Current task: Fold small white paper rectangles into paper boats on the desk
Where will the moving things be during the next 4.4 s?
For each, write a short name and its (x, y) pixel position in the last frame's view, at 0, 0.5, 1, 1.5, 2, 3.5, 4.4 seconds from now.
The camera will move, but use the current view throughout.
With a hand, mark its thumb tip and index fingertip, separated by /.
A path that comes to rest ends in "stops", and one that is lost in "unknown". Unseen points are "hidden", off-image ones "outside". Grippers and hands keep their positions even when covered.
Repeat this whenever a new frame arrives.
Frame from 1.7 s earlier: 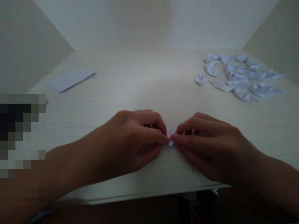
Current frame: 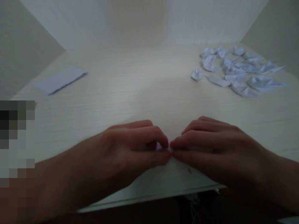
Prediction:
small folded white paper: (165, 147) (170, 148) (169, 144) (168, 144) (172, 144) (168, 141) (165, 146)
left hand: (163, 155)/(170, 161) (165, 156)/(169, 166) (166, 157)/(167, 165) (169, 159)/(168, 165) (170, 167)/(168, 171) (166, 207)/(180, 169) (169, 210)/(162, 163)
right hand: (187, 159)/(177, 165) (179, 155)/(174, 164) (181, 154)/(175, 160) (183, 153)/(172, 154) (188, 160)/(179, 156) (188, 175)/(182, 169) (182, 174)/(178, 153)

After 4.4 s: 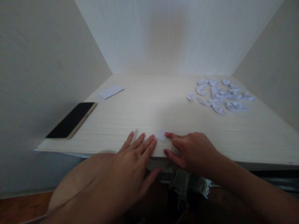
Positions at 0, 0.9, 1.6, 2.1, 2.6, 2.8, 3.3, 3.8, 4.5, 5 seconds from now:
small folded white paper: (161, 136) (165, 135) (169, 138) (176, 137) (155, 136) (146, 139) (139, 145) (107, 163) (115, 143) (128, 140)
left hand: (157, 165)/(158, 144) (164, 151)/(164, 139) (164, 143)/(162, 138) (180, 149)/(176, 138) (158, 148)/(164, 135) (147, 149)/(149, 138) (143, 150)/(145, 140) (120, 157)/(98, 156) (124, 145)/(128, 141) (123, 143)/(120, 141)
right hand: (168, 151)/(169, 142) (175, 145)/(175, 135) (180, 137)/(179, 133) (181, 146)/(179, 140) (162, 144)/(156, 136) (153, 148)/(142, 146) (148, 156)/(131, 154) unknown

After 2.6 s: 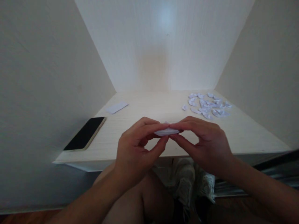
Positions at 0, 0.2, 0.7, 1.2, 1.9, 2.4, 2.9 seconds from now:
small folded white paper: (167, 131) (163, 131) (160, 133) (147, 142) (147, 133) (152, 133) (153, 133)
left hand: (169, 139)/(174, 127) (162, 140)/(166, 128) (160, 140)/(164, 129) (146, 146)/(144, 136) (149, 136)/(152, 133) (147, 136)/(147, 134) (149, 139)/(148, 139)
right hand: (171, 136)/(168, 130) (167, 136)/(163, 133) (166, 138)/(161, 133) (156, 144)/(149, 144) (152, 137)/(153, 139) (153, 133)/(155, 137) (152, 137)/(154, 138)

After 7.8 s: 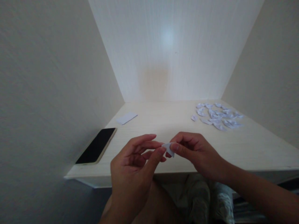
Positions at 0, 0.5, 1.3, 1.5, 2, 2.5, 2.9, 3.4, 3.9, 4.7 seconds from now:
small folded white paper: (169, 149) (167, 151) (174, 153) (174, 153) (178, 160) (179, 165) (181, 163) (179, 159) (177, 156) (173, 151)
left hand: (165, 148)/(155, 138) (161, 149)/(150, 156) (171, 152)/(172, 150) (172, 153)/(170, 152) (174, 164)/(172, 167) (178, 173)/(181, 175) (175, 168)/(182, 172) (174, 162)/(179, 159) (175, 160)/(179, 162) (171, 155)/(172, 159)
right hand: (169, 146)/(171, 154) (168, 149)/(167, 156) (174, 153)/(175, 148) (175, 159)/(175, 149) (176, 173)/(182, 164) (183, 172)/(182, 173) (186, 176)/(180, 169) (187, 165)/(180, 165) (185, 163)/(176, 161) (180, 158)/(168, 156)

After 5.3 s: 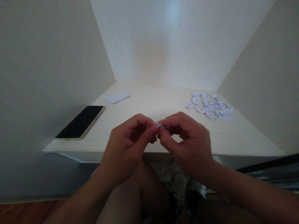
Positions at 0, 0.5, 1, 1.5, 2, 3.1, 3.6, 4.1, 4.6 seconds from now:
small folded white paper: (158, 126) (158, 131) (159, 123) (157, 119) (154, 119) (155, 119) (163, 138) (134, 151) (111, 167)
left hand: (158, 129)/(157, 132) (159, 130)/(157, 130) (159, 130)/(154, 126) (159, 125)/(155, 124) (151, 120)/(149, 121) (152, 121)/(146, 116) (152, 142)/(163, 148) (120, 166)/(134, 158) (113, 186)/(117, 179)
right hand: (161, 132)/(157, 130) (159, 131)/(158, 131) (164, 120)/(165, 120) (163, 118)/(164, 118) (159, 122)/(159, 121) (157, 123)/(159, 122) (168, 143)/(163, 144) (146, 160)/(139, 163) (127, 168)/(112, 171)

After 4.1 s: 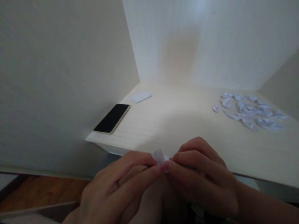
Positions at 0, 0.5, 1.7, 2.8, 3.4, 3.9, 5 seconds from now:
small folded white paper: (160, 158) (136, 170) (135, 167) (138, 164) (134, 170) (135, 161) (140, 164)
left hand: (145, 171)/(161, 167) (138, 190)/(143, 186) (125, 171)/(131, 175) (129, 168)/(132, 171) (126, 169)/(126, 174) (129, 164)/(127, 167) (135, 171)/(135, 175)
right hand: (173, 171)/(166, 174) (151, 173)/(139, 176) (148, 167)/(137, 166) (147, 161)/(138, 161) (148, 171)/(138, 171) (144, 165)/(140, 162) (142, 173)/(139, 173)

